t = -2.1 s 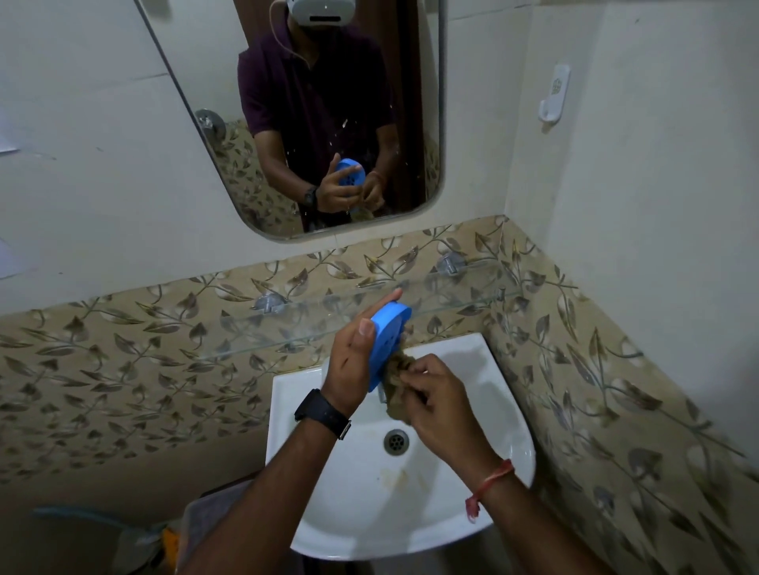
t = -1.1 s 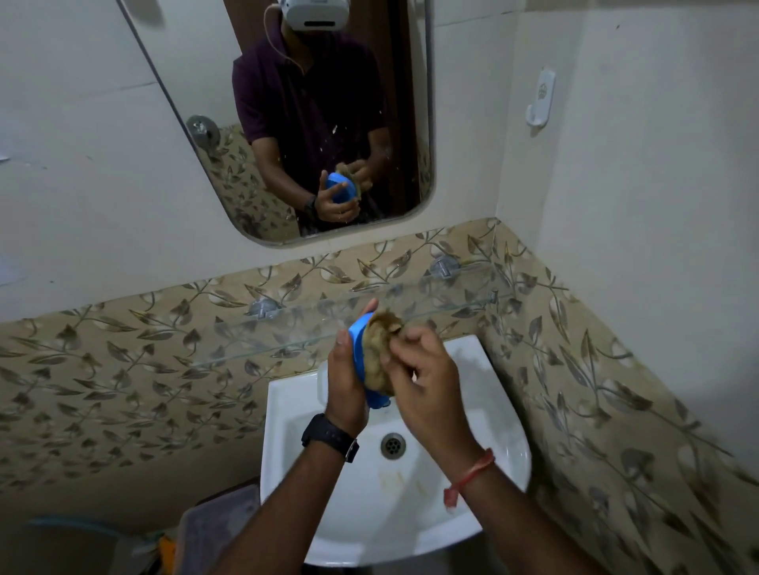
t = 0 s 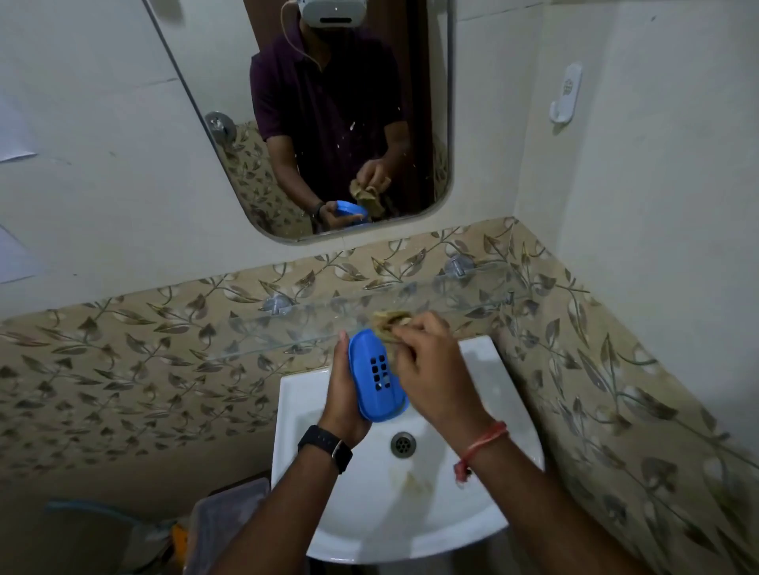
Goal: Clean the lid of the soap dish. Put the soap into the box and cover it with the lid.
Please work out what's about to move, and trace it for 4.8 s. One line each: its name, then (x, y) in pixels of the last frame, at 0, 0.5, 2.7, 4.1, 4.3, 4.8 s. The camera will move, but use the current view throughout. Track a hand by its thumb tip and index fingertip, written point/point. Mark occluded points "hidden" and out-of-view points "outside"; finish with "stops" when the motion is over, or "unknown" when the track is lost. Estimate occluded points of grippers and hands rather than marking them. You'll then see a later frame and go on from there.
blue soap dish base: (376, 375) (356, 375) (353, 477) (305, 429) (301, 430) (295, 428)
white soap dish lid: (339, 376) (339, 376) (339, 376) (339, 376) (339, 376) (349, 407)
olive-brown cleaning cloth: (389, 325) (412, 418) (456, 357) stops
left hand: (347, 331)/(392, 338) (332, 329)/(370, 330) (364, 435)/(357, 448) (279, 405)/(315, 394) (275, 405)/(312, 394) (268, 402)/(305, 392)
right hand: (399, 339)/(387, 325) (426, 421)/(424, 430) (476, 358)/(475, 352) (355, 407)/(350, 405) (351, 416)/(347, 389) (342, 446)/(362, 439)

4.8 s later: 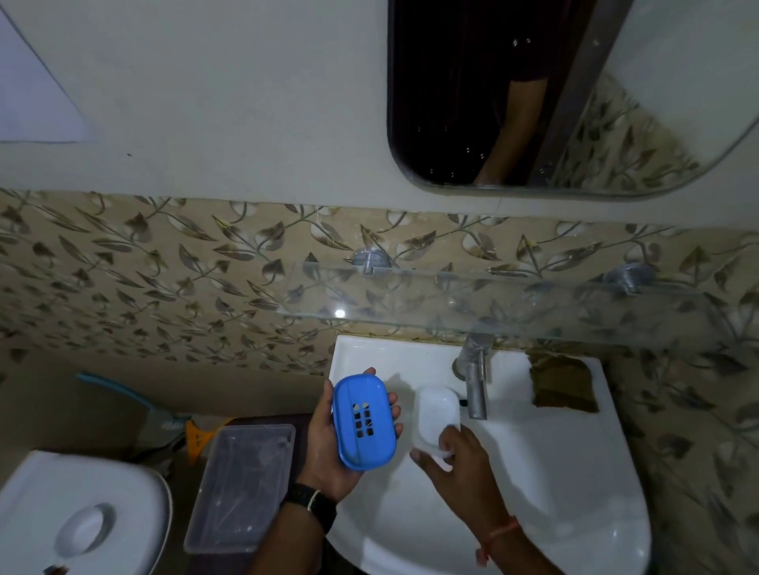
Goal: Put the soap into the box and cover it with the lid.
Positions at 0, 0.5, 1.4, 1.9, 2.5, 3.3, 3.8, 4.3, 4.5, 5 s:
blue soap dish base: (363, 421) (410, 416) (413, 412) (411, 419) (422, 441) (424, 510) (491, 429) (559, 346) (535, 309) (516, 305)
white soap dish lid: (436, 417) (491, 474) (457, 480) (446, 428) (450, 426) (464, 465) (499, 432) (554, 299) (531, 273) (514, 276)
left hand: (337, 381)/(380, 378) (383, 373)/(429, 370) (383, 366)/(432, 370) (408, 377)/(447, 379) (435, 377)/(463, 404) (426, 383)/(488, 417) (477, 438)/(454, 410) (516, 311)/(507, 291) (500, 276)/(495, 267) (490, 273)/(478, 269)
right hand: (413, 456)/(442, 459) (481, 538)/(518, 518) (452, 493)/(459, 475) (426, 381)/(456, 378) (433, 381)/(464, 384) (479, 428)/(480, 451) (545, 440)/(547, 433) (615, 314)/(611, 307) (581, 269)/(576, 277) (551, 272)/(551, 282)

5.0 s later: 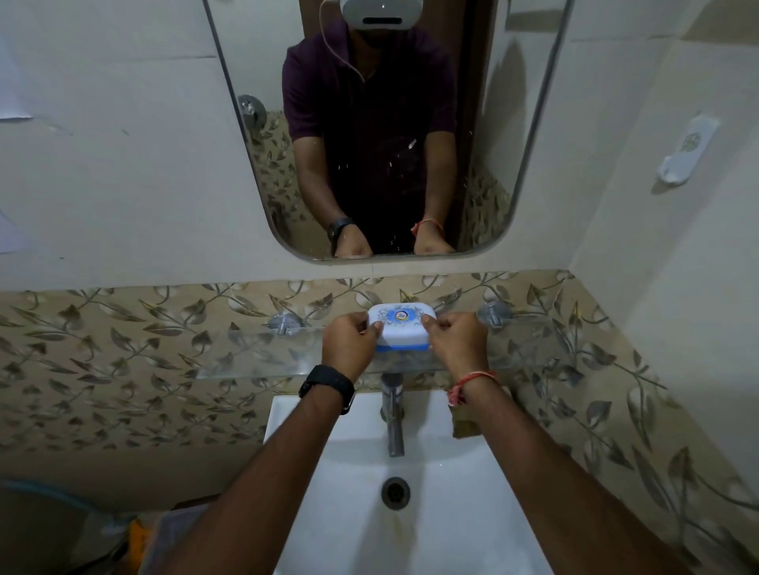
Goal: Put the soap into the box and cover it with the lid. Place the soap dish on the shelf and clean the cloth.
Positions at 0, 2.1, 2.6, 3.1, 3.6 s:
olive-brown cleaning cloth: (465, 423) hidden hidden outside (133, 574)

